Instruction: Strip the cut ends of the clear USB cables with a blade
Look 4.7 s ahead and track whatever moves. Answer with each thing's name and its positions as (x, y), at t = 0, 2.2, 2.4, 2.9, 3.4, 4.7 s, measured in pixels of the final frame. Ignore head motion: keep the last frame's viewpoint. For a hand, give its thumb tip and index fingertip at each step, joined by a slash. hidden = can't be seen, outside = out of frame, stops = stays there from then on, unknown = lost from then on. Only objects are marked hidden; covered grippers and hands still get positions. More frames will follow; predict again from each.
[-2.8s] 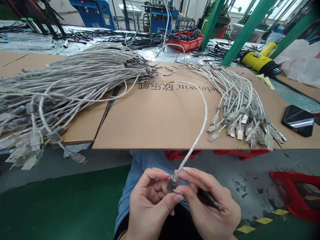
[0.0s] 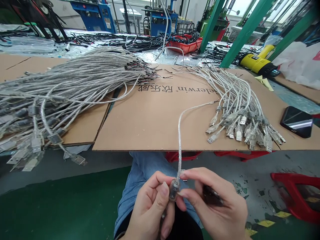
clear USB cable: (180, 143) (154, 198) (165, 198) (175, 194) (164, 218) (167, 225)
metal utility blade: (211, 194) (200, 186) (201, 156) (200, 163) (193, 195) (205, 165)
left hand: (167, 182)/(174, 190) (163, 165)/(171, 155) (177, 189)/(182, 173) (183, 200)/(185, 191) (174, 186)/(172, 173) (181, 194)/(177, 189)
right hand: (183, 187)/(183, 180) (176, 178)/(169, 174) (179, 158)/(174, 162) (176, 161)/(179, 170) (184, 180)/(165, 165) (185, 156)/(177, 164)

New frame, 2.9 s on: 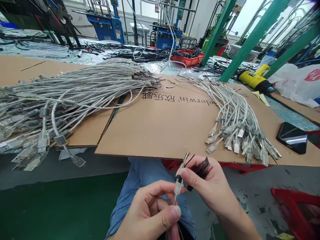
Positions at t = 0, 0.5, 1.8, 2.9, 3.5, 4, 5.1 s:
clear USB cable: (174, 202) (163, 226) (166, 233) (175, 230) (178, 234) (178, 235) (177, 229)
metal utility blade: (199, 173) (192, 205) (204, 175) (186, 205) (189, 206) (190, 206) (189, 200)
left hand: (182, 209)/(184, 200) (174, 194)/(172, 181) (180, 202)/(176, 197) (168, 191)/(161, 199) (168, 195)/(162, 202) (168, 194)/(161, 201) (169, 190)/(160, 199)
right hand: (176, 170)/(179, 179) (183, 188)/(166, 172) (185, 165)/(177, 172) (177, 200)/(160, 223) (180, 198)/(171, 217) (180, 200)/(168, 216) (179, 195)/(170, 214)

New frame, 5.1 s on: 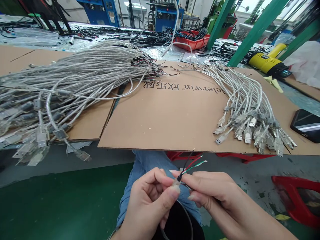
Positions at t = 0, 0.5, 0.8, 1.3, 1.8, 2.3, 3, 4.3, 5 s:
clear USB cable: (190, 223) (190, 224) (191, 226) (190, 227) (190, 226) (190, 225) (189, 226) (197, 231) (194, 228)
metal utility blade: (201, 194) (202, 194) (202, 196) (203, 198) (202, 197) (211, 195) (210, 187) (210, 198) (207, 197)
left hand: (179, 183)/(168, 192) (177, 182)/(171, 193) (178, 186)/(171, 195) (177, 184)/(172, 200) (178, 185)/(174, 198) (174, 180)/(178, 193) (178, 175)/(183, 187) (186, 187)/(185, 198) (185, 182)/(193, 196)
right hand: (190, 188)/(181, 208) (189, 190)/(185, 213) (188, 191)/(183, 211) (189, 195)/(181, 214) (189, 194)/(179, 209) (190, 195)/(186, 206) (207, 156)/(193, 165) (200, 200)/(198, 227) (199, 196)/(178, 214)

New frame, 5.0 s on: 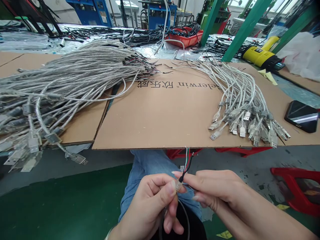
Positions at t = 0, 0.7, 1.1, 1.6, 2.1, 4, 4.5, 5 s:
clear USB cable: (187, 223) (188, 227) (189, 229) (187, 228) (191, 228) (208, 148) (197, 180) (169, 147)
metal utility blade: (200, 192) (211, 194) (210, 193) (207, 181) (203, 192) hidden hidden (222, 168)
left hand: (178, 179)/(187, 192) (177, 183)/(176, 195) (176, 180)/(177, 194) (179, 182)/(183, 196) (180, 180)/(179, 192) (156, 162)/(149, 163) unknown
right hand: (192, 192)/(171, 211) (183, 181)/(181, 189) (181, 183)/(183, 197) (200, 176)/(180, 170) (192, 192)/(187, 211) unknown

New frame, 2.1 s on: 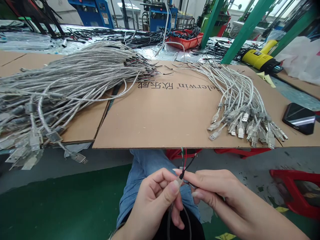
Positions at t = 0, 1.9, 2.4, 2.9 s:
clear USB cable: (189, 225) (206, 147) (194, 177) (169, 146)
metal utility blade: (201, 191) hidden hidden (219, 167)
left hand: (178, 179)/(178, 191) (156, 161)/(149, 161) unknown

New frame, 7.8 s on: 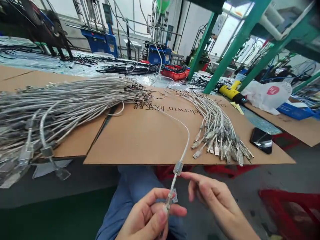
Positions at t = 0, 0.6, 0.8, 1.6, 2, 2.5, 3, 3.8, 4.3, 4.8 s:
clear USB cable: (188, 137) (185, 144) (185, 144) (184, 141) (184, 142) (183, 142) (182, 143) (182, 145) (180, 147) (183, 152)
metal utility blade: hidden hidden hidden hidden (195, 196) (194, 208) (191, 217) (192, 185) (190, 186) (197, 170)
left hand: (169, 203)/(174, 198) (170, 206)/(173, 206) (174, 207)/(173, 206) (171, 201)/(171, 202) (173, 205)/(172, 201) (173, 205)/(168, 198) (174, 211)/(166, 201) (173, 215)/(180, 208) (181, 229)/(180, 212) (173, 226)/(181, 212)
right hand: (198, 179)/(180, 176) (185, 210)/(170, 195) (186, 208)/(172, 191) (179, 204)/(168, 188) (173, 196)/(171, 196) (178, 201)/(168, 197) (178, 204)/(168, 201) (178, 178)/(173, 163) (179, 180)/(171, 165) (183, 164)/(179, 149)

